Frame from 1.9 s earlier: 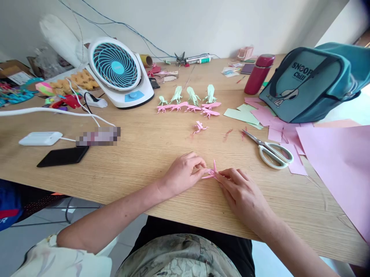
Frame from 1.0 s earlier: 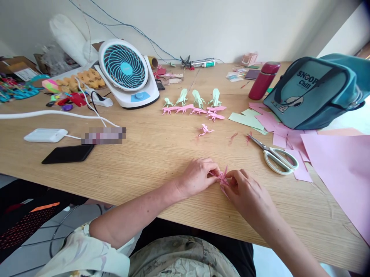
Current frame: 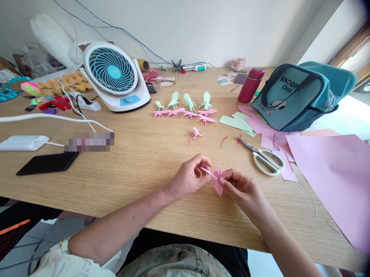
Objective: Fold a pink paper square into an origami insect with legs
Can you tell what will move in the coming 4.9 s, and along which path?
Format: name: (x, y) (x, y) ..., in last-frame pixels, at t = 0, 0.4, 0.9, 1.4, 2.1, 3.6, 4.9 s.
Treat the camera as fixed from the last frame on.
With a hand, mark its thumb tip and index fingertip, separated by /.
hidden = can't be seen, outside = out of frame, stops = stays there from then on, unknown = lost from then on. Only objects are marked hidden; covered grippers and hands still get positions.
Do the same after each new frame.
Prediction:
partly folded pink origami insect: (217, 180) (217, 181) (209, 172) (205, 163) (205, 166) (206, 168) (210, 166)
left hand: (218, 178)/(212, 172) (222, 182)/(213, 182) (215, 174)/(208, 174) (210, 166)/(206, 167) (209, 167)/(206, 169) (211, 172)/(208, 170) (207, 163)/(209, 163)
right hand: (219, 179)/(219, 184) (215, 184)/(217, 188) (210, 176)/(212, 179) (203, 169)/(207, 172) (207, 166)/(209, 169) (208, 170)/(210, 172) (207, 169)/(212, 168)

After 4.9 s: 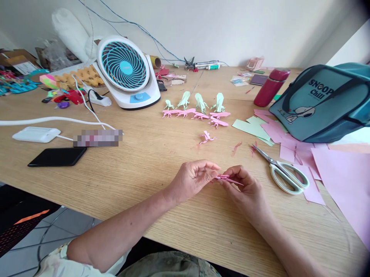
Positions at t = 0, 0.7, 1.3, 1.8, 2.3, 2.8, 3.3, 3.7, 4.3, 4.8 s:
partly folded pink origami insect: (223, 178) (216, 178) (215, 185) (216, 188) (216, 187) (216, 186) (214, 179) (212, 176) (207, 173) (209, 175)
left hand: (222, 175)/(222, 174) (225, 181)/(216, 178) (223, 175)/(211, 185) (226, 183)/(217, 186) (228, 184)/(216, 185) (228, 186)/(217, 183) (225, 177)/(215, 179) (221, 172)/(212, 176) (214, 164)/(205, 173) (218, 167)/(210, 177)
right hand: (220, 180)/(224, 179) (219, 182)/(218, 184) (217, 182)/(220, 188) (223, 178)/(221, 179) (221, 180)/(224, 182) (223, 179)/(224, 181) (208, 187)/(217, 197) (207, 191)/(215, 201) (221, 196)/(215, 193) (217, 195)/(213, 197)

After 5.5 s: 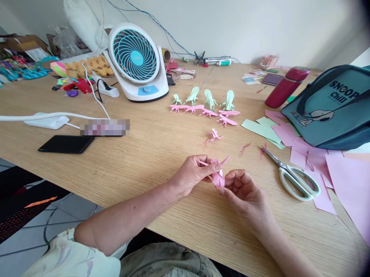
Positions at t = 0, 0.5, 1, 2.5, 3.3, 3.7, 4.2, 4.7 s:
partly folded pink origami insect: (218, 172) (219, 174) (222, 177) (219, 175) (221, 175) (221, 179) (223, 187) (225, 177)
left hand: (226, 164)/(218, 173) (229, 171)/(220, 174) (235, 178)/(223, 177) (232, 174)/(221, 173) (231, 174)/(221, 175) (235, 179)/(222, 178) (237, 186)/(225, 185) (236, 178)/(227, 182)
right hand: (220, 188)/(226, 180) (220, 188)/(226, 179) (222, 187)/(223, 181) (225, 187)/(222, 174) (217, 188)/(225, 196) (228, 187)/(231, 187) (231, 185)/(230, 183) (229, 185)/(228, 177)

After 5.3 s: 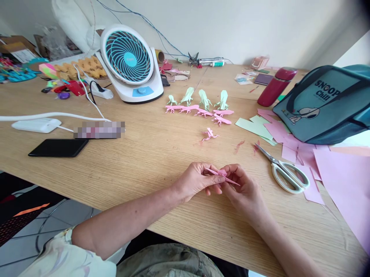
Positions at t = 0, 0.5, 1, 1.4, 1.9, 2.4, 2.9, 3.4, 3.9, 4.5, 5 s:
left hand: (233, 178)/(224, 180) (229, 173)/(221, 178) (228, 167)/(224, 178) (227, 168)/(223, 177) (231, 172)/(222, 177) (224, 170)/(219, 179) (223, 169)/(221, 175) (226, 176)/(226, 179) (231, 176)/(223, 178) (231, 172)/(222, 188) (234, 179)/(225, 180)
right hand: (218, 178)/(220, 175) (223, 177)/(224, 175) (225, 173)/(224, 174) (223, 175)/(224, 172) (221, 176)/(221, 172) (225, 176)/(223, 173) (228, 179)/(227, 174) (224, 185)/(227, 175) (227, 178)/(226, 173) (227, 176)/(227, 177) (228, 178)/(227, 180)

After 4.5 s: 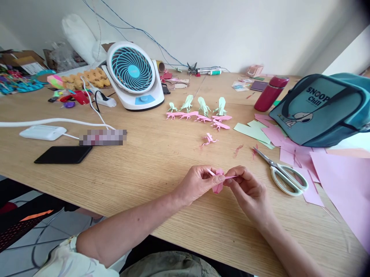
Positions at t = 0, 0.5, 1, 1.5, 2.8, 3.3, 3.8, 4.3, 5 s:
left hand: (230, 175)/(222, 191) (234, 181)/(225, 183) (233, 182)/(225, 184) (233, 182)/(225, 184) (227, 184)/(228, 182) (229, 186)/(230, 186) (230, 189)/(230, 188) (232, 191)/(229, 190) (234, 193)/(228, 190)
right hand: (227, 179)/(227, 180) (228, 181)/(227, 183) (229, 183)/(226, 183) (229, 184)/(227, 184) (229, 180)/(229, 188) (229, 182)/(228, 190) (230, 187)/(230, 191) (229, 190)/(229, 195) (226, 189)/(228, 196)

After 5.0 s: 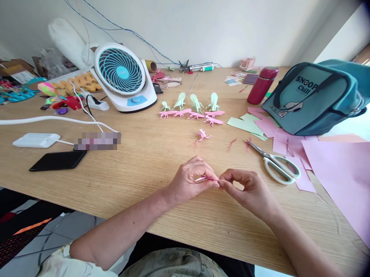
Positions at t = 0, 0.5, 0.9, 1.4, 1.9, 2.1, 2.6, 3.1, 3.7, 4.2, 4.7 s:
left hand: (223, 185)/(219, 183) (223, 183)/(217, 182) (220, 180)/(218, 182) (218, 178)/(216, 179) (220, 178)/(219, 178) (219, 178)/(218, 178) (221, 179)/(218, 178) (223, 183)/(220, 183) (221, 179)/(216, 180) (217, 181)/(217, 180) (218, 181)/(217, 180)
right hand: (217, 182)/(220, 189) (219, 180)/(217, 187) (217, 181)/(218, 187) (219, 180)/(218, 183) (224, 182)/(221, 181) (224, 184)/(219, 183) (227, 185)/(218, 183) (228, 185)/(218, 185) (227, 182)/(220, 181) (220, 177)/(220, 186) (220, 179)/(220, 185)

